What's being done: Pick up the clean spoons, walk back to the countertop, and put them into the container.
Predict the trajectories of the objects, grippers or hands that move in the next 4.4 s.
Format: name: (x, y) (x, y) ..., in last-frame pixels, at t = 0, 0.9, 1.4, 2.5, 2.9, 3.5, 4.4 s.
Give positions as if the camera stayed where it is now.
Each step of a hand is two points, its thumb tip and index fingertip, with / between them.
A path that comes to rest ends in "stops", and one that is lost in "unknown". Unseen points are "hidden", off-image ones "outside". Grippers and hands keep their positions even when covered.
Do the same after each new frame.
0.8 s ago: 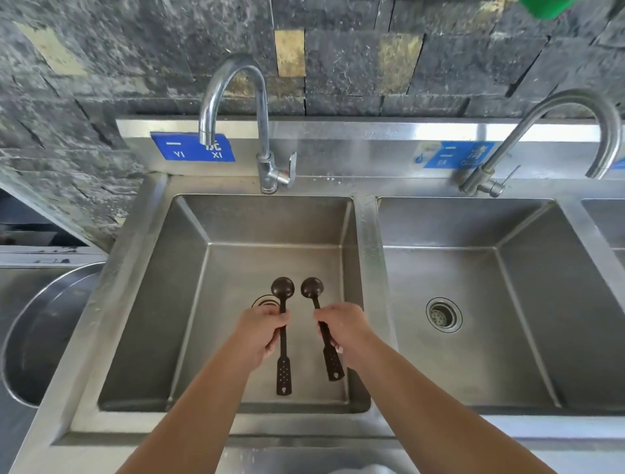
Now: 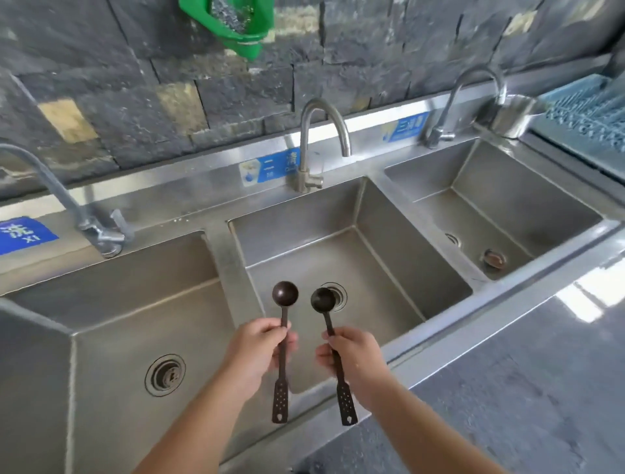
dark brown long-handled spoon: (282, 352) outside hidden hidden hidden hidden hidden
dark brown long-handled spoon: (335, 356) outside hidden hidden hidden hidden hidden
left hand: (283, 331)/(291, 328) outside unknown
right hand: (332, 344)/(323, 342) outside unknown

